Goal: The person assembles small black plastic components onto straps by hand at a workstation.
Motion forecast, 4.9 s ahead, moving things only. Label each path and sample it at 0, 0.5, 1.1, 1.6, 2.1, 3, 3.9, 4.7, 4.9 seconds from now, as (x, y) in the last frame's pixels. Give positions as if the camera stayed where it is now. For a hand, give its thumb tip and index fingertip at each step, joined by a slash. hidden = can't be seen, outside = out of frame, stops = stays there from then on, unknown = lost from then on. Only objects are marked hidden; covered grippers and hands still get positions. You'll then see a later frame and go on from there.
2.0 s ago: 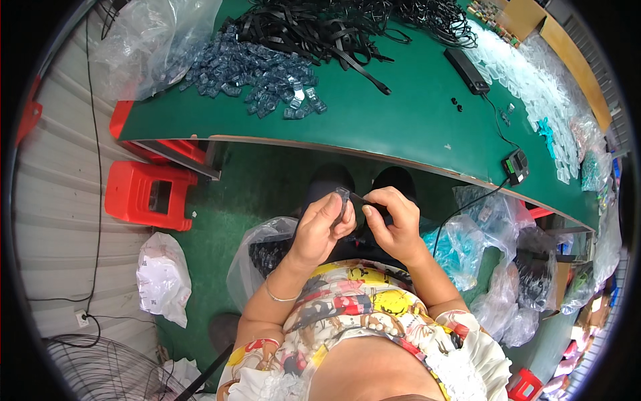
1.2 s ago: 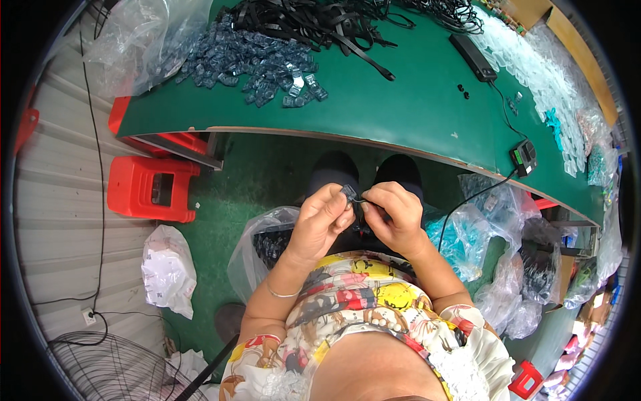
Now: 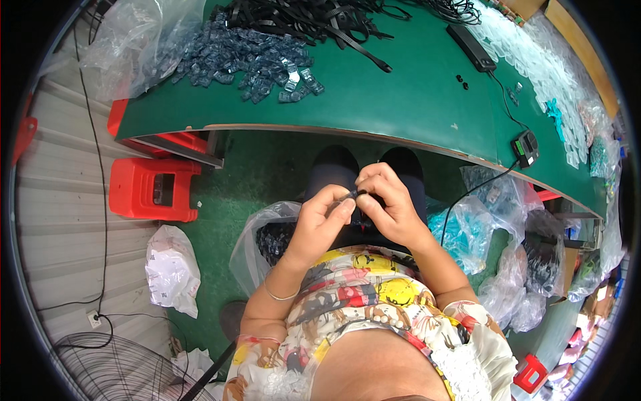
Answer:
black rubber strap: (359, 193) (361, 202) (357, 207) (356, 210) (360, 220) (374, 205) hidden hidden hidden
translucent dark plastic buckle: (350, 196) (352, 205) (350, 208) (349, 210) (353, 210) (359, 209) hidden hidden hidden
black rubber strap: (367, 53) (367, 53) (367, 53) (367, 53) (367, 53) (367, 53) (367, 53) (346, 50) (364, 42)
left hand: (349, 200)/(353, 203) (348, 204)/(355, 197) (344, 207)/(339, 212) (348, 208)/(342, 206) (361, 224)/(358, 225) (352, 206)/(355, 221) (318, 231)/(317, 217) (343, 77)/(344, 67) (354, 43)/(354, 35)
right hand: (364, 200)/(363, 195) (369, 206)/(363, 198) (354, 217)/(355, 199) (353, 216)/(353, 199) (364, 215)/(367, 226) (363, 221)/(362, 202) (379, 149)/(383, 140) (368, 70)/(365, 64) (371, 73)/(368, 66)

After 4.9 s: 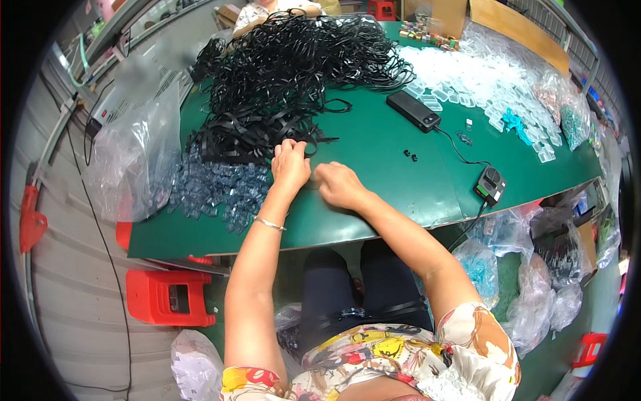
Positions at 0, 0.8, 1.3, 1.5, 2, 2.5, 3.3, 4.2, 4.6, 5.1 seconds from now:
black rubber strap: (309, 160) (310, 161) (309, 184) (305, 196) (330, 198) (333, 199) (337, 228) (334, 290) stops
translucent dark plastic buckle: hidden hidden hidden hidden hidden hidden (302, 254) (320, 284) (319, 284) (329, 287)
left hand: (305, 157)/(303, 149) (292, 147)/(293, 148) (303, 172)/(310, 182) (297, 175)/(307, 179) (341, 208)/(344, 216) (286, 207)/(274, 204) (311, 258)/(311, 254) (303, 279)/(323, 284) (303, 279)/(322, 286) (311, 281)/(328, 289)
right hand: (325, 183)/(321, 177) (317, 168)/(317, 173) (311, 197)/(310, 197) (310, 186)/(310, 200) (327, 160)/(315, 170) (324, 162)/(316, 168) (327, 206)/(314, 210) (346, 289)/(343, 280) (344, 290)/(341, 281) (340, 292)/(338, 283)

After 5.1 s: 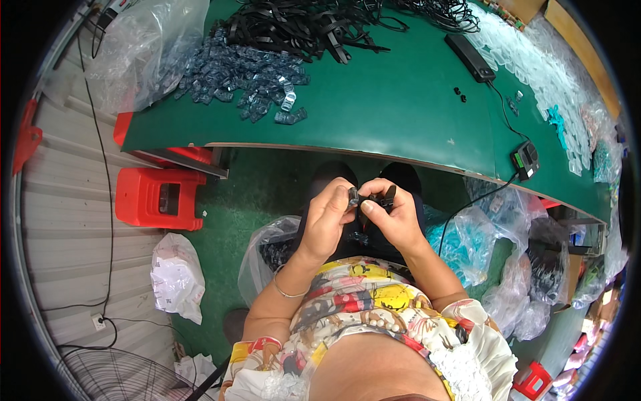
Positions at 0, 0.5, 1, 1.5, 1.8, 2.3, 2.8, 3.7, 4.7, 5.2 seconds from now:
black rubber strap: (371, 200) (365, 200) (369, 200) (368, 208) (367, 208) (370, 208) (365, 222) (369, 204) (368, 194) (348, 204)
translucent dark plastic buckle: (353, 196) (361, 196) (350, 201) (353, 212) (354, 211) (356, 210) (351, 223) (350, 208) (343, 198) (355, 240)
left hand: (334, 184)/(350, 198) (357, 197)/(351, 195) (343, 196)/(349, 193) (340, 212)/(340, 216) (347, 209)/(347, 211) (356, 215)/(349, 212) (348, 223)/(354, 233) (339, 209)/(342, 219) (330, 197)/(332, 194) (325, 189)/(331, 187)
right hand: (363, 206)/(362, 195) (373, 201)/(372, 198) (363, 206)/(361, 197) (357, 218)/(358, 204) (354, 221)/(354, 204) (362, 204)/(365, 211) (373, 212)/(375, 226) (351, 221)/(351, 200) (357, 207)/(357, 188) (351, 207)/(348, 199)

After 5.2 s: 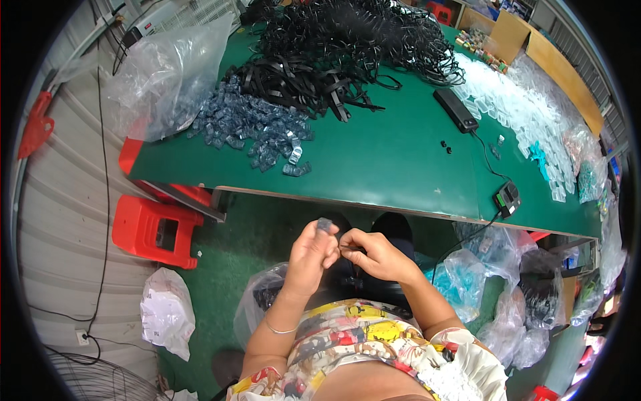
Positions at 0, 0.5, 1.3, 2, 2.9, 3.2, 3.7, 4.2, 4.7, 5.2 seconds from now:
black rubber strap: (347, 248) (353, 231) (349, 242) (358, 248) (356, 250) (356, 247) (356, 271) (361, 252) (365, 250) (330, 283)
translucent dark plastic buckle: (324, 226) (335, 231) (341, 241) (348, 247) (348, 250) (350, 246) (351, 271) (348, 254) (346, 255) (351, 281)
left hand: (328, 234)/(333, 232) (327, 231)/(339, 249) (333, 237)/(341, 256) (345, 250)/(348, 245) (342, 251)/(337, 254) (345, 251)/(337, 242) (349, 271)/(349, 275) (346, 250)/(351, 255) (340, 256)/(346, 252) (308, 292)/(309, 279)
right hand: (349, 250)/(347, 243) (359, 237)/(358, 228) (353, 245)/(352, 237) (375, 235)/(364, 247) (351, 261)/(349, 245) (354, 255)/(359, 241) (365, 262)/(367, 276) (353, 263)/(352, 245) (361, 263)/(360, 246) (392, 295)/(392, 283)

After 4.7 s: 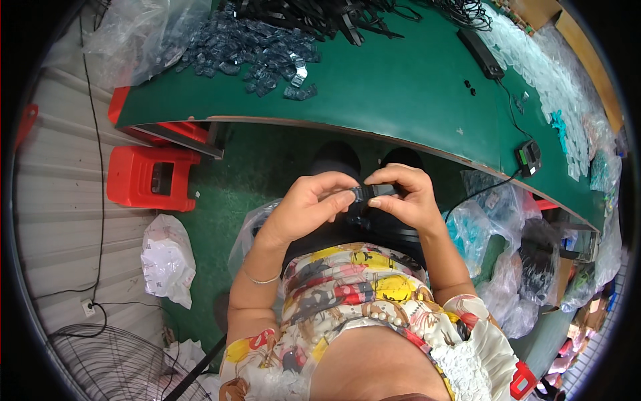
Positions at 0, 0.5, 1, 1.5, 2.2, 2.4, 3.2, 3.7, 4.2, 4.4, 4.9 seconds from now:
black rubber strap: (382, 190) (334, 225) (337, 224) (337, 224) (337, 224) (337, 224) (337, 224) hidden hidden hidden hidden
translucent dark plastic buckle: (359, 194) (358, 224) (357, 222) (357, 222) (357, 222) (357, 222) (357, 222) hidden hidden hidden hidden
black rubber strap: hidden hidden (363, 28) (363, 28) (380, 37) (377, 62) (359, 129) (378, 143) (371, 171) (370, 175) (366, 182)
translucent dark plastic buckle: hidden hidden hidden hidden (334, 90) (353, 96) (348, 139) (343, 153) (348, 178) (349, 183) (347, 186)
left hand: (351, 195)/(358, 192) (310, 234)/(311, 220) (310, 112)/(307, 97) (317, 95)/(312, 85) (336, 99)/(330, 88) (360, 105)/(355, 81) (366, 144)/(373, 134) (332, 152)/(349, 155) (333, 172)/(349, 181) (336, 178)/(355, 183) (348, 190)/(348, 184)
right hand: (374, 205)/(374, 185) (401, 243)/(401, 229) (366, 65)/(372, 58) (367, 33)/(369, 31) (395, 54)/(398, 49) (396, 87)/(399, 86) (366, 157)/(350, 116) (382, 152)/(373, 139) (373, 180)/(363, 169) (370, 185)/(359, 175) (358, 191)/(360, 185)

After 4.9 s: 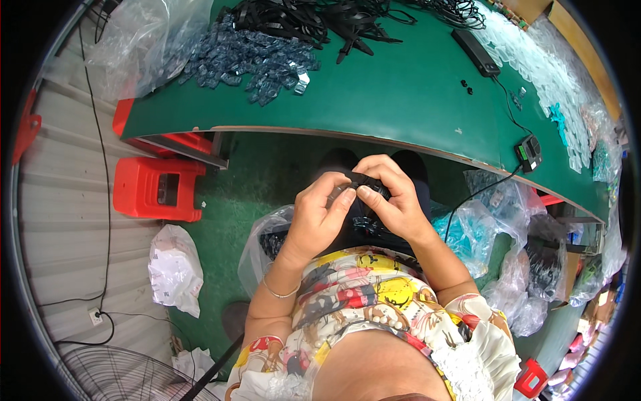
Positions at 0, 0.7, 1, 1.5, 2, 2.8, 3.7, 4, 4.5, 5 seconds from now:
black rubber strap: (367, 183) (364, 195) (377, 197) (373, 200) (392, 196) (398, 190) (420, 181) (415, 186) (408, 179) (390, 183)
translucent dark plastic buckle: (350, 188) (352, 200) (350, 200) (351, 204) (358, 203) (360, 213) (379, 189) (378, 194) (371, 186) hidden
left hand: (350, 193)/(350, 187) (339, 190)/(347, 185) (337, 196)/(341, 195) (342, 201)/(340, 201) (351, 204)/(350, 199) (350, 207)/(354, 218) (370, 186)/(372, 193) (368, 191)/(373, 198) (356, 182)/(362, 181) (357, 172)/(360, 164)
right hand: (360, 193)/(362, 187) (363, 191)/(353, 185) (356, 210)/(354, 193) (351, 218)/(351, 198) (369, 192)/(367, 198) (379, 204)/(379, 217) (389, 197)/(390, 176) (386, 205)/(386, 184) (382, 196)/(383, 176) (372, 185)/(371, 175)

